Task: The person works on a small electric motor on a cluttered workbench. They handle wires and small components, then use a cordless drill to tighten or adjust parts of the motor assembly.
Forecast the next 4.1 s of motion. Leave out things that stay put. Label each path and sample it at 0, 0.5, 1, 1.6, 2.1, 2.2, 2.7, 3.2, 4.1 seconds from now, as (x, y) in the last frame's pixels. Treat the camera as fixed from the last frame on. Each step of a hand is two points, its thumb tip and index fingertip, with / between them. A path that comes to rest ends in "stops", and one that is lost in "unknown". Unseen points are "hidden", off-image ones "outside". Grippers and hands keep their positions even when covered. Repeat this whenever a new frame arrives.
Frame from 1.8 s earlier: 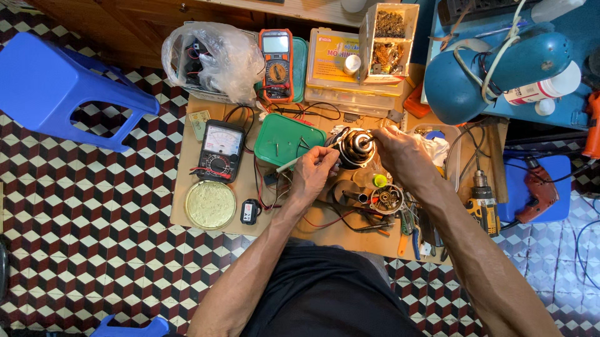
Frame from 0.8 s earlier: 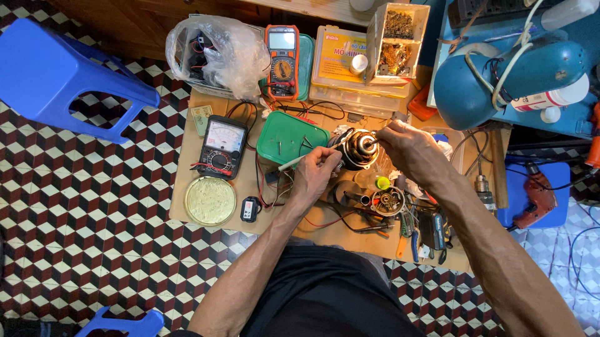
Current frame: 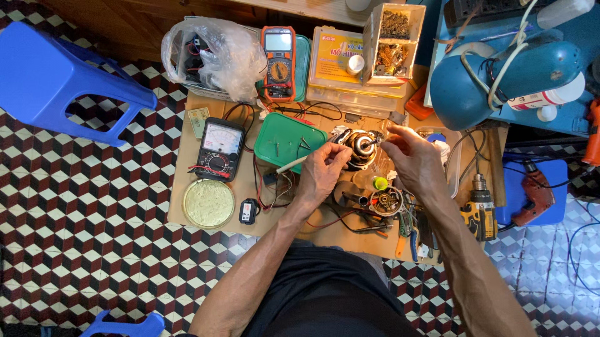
left hand: (349, 152)/(347, 154) (382, 158)/(379, 161) (376, 138)/(375, 137) (376, 137)/(377, 137) (374, 139)/(373, 139) (374, 140)/(373, 140) (372, 139)/(371, 139) (372, 139)/(373, 140) (385, 144)/(382, 133)
right hand: (385, 144)/(390, 130) (393, 160)/(389, 159) (393, 142)/(388, 147) (381, 142)/(380, 143) (381, 143)/(377, 146) (380, 143)/(376, 146) (379, 143)/(375, 148) (381, 140)/(377, 145) (382, 140)/(376, 143)

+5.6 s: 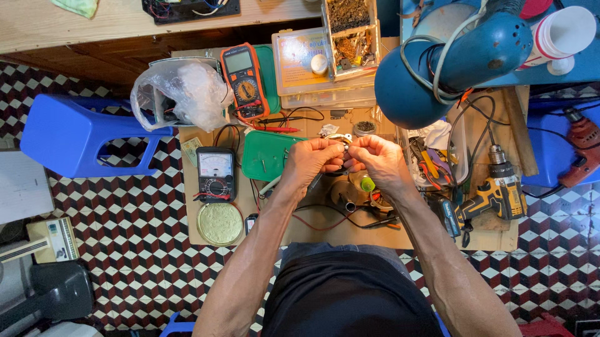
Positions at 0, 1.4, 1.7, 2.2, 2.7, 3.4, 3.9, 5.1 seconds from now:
left hand: (339, 146)/(341, 147) (339, 144)/(338, 148) (338, 145)/(337, 149) (339, 138)/(336, 136) (346, 143)/(349, 141) (341, 144)/(348, 141) (335, 147)/(339, 138) (345, 157)/(345, 148)

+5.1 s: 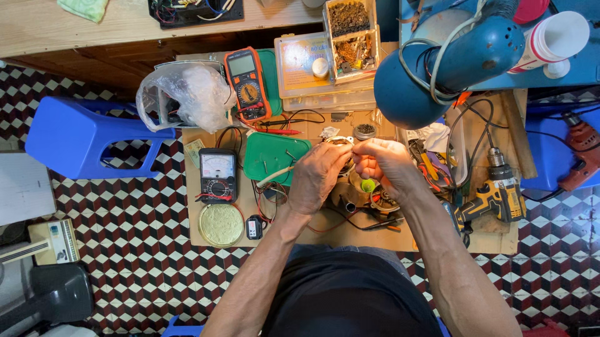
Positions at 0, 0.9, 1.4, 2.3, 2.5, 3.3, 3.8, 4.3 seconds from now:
left hand: (346, 156)/(347, 148) (338, 146)/(342, 139) (348, 156)/(346, 143) (346, 154)/(345, 146) (346, 154)/(344, 146) (338, 155)/(341, 146) (346, 158)/(343, 151) (304, 190)/(297, 187)
right hand: (358, 147)/(358, 152) (359, 145)/(357, 149) (355, 148)/(356, 152) (354, 151)/(353, 155) (355, 150)/(354, 154) (346, 158)/(347, 163) (392, 156)/(389, 156) (414, 201)/(418, 199)

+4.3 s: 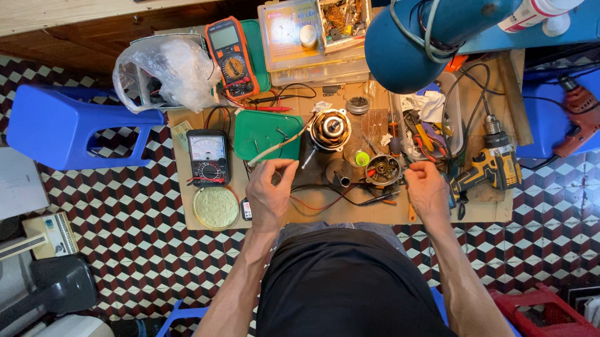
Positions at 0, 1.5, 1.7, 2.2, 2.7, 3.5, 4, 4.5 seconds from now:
round metal motor end cover: (382, 170) (411, 193) (411, 193) (413, 182) (376, 133) (334, 128) stops
left hand: (296, 165)/(289, 162) (392, 189)/(373, 168) (390, 188)/(389, 170) (390, 170)/(388, 146) (300, 153)/(298, 145) (289, 128)/(289, 119) (290, 132)/(293, 122) (293, 126)/(298, 117)
right hand: (410, 171)/(414, 169) (427, 185)/(428, 185) (432, 183)/(425, 181) (443, 153)/(400, 153) (396, 128)/(383, 114) (333, 151)/(347, 86) (326, 150)/(345, 91) (325, 151)/(355, 99)

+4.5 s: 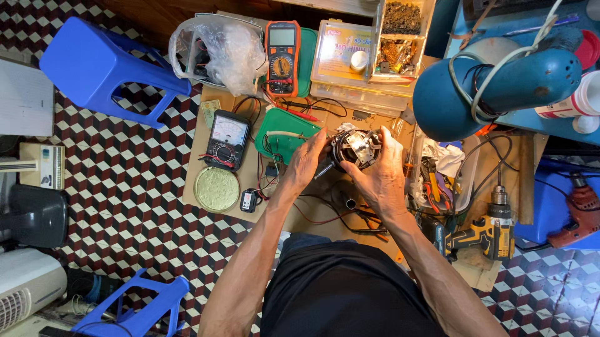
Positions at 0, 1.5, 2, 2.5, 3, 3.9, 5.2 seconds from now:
small electric motor with wires: (351, 150) (347, 150) (337, 153) (345, 148) (349, 146) (341, 154) (356, 153)
round metal motor end cover: (360, 149) (358, 148) (356, 148) (357, 144) (359, 144) (356, 153) (377, 156)
left hand: (320, 133)/(325, 127) (343, 141)/(326, 123) (308, 146)/(312, 131) (335, 159)/(329, 145) (344, 162)/(338, 140) (317, 147)/(319, 142) (341, 176)/(348, 187)
right hand: (343, 164)/(386, 126) (350, 162)/(376, 128) (345, 170)/(375, 124) (343, 165)/(373, 118) (345, 164)/(370, 123) (344, 174)/(365, 130) (358, 176)/(386, 132)

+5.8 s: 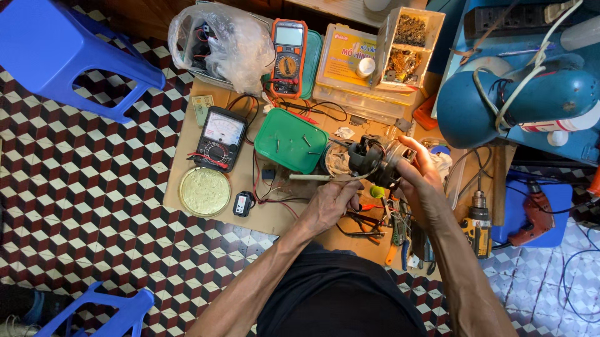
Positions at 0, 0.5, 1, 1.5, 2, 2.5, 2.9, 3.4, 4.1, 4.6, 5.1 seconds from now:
small electric motor with wires: (369, 158) (374, 164) (368, 168) (368, 160) (386, 164) (382, 156) (388, 147) (386, 148) (378, 145) stops
round metal motor end cover: (396, 165) (396, 177) (387, 178) (389, 171) (407, 177) (402, 166) (408, 154) (404, 153) (395, 151) (388, 152) (386, 152)
left hand: (354, 187)/(364, 189) (355, 190)/(360, 180) (306, 121)/(331, 124) (375, 173)/(367, 155) (394, 193)/(388, 147) (385, 159)/(379, 151) (391, 154)/(382, 141) (386, 152)/(385, 146) (380, 150)/(376, 142) (362, 139)/(375, 143) (370, 145)/(373, 145)
right hand: (401, 166)/(402, 139) (405, 153)/(398, 151) (391, 154)/(385, 153) (395, 148)/(388, 150) (423, 153)/(415, 151) (434, 168)/(432, 147) (400, 174)/(424, 143) (393, 171)/(419, 140) (386, 170)/(409, 133) (377, 168)/(406, 134) (404, 163)/(411, 157)

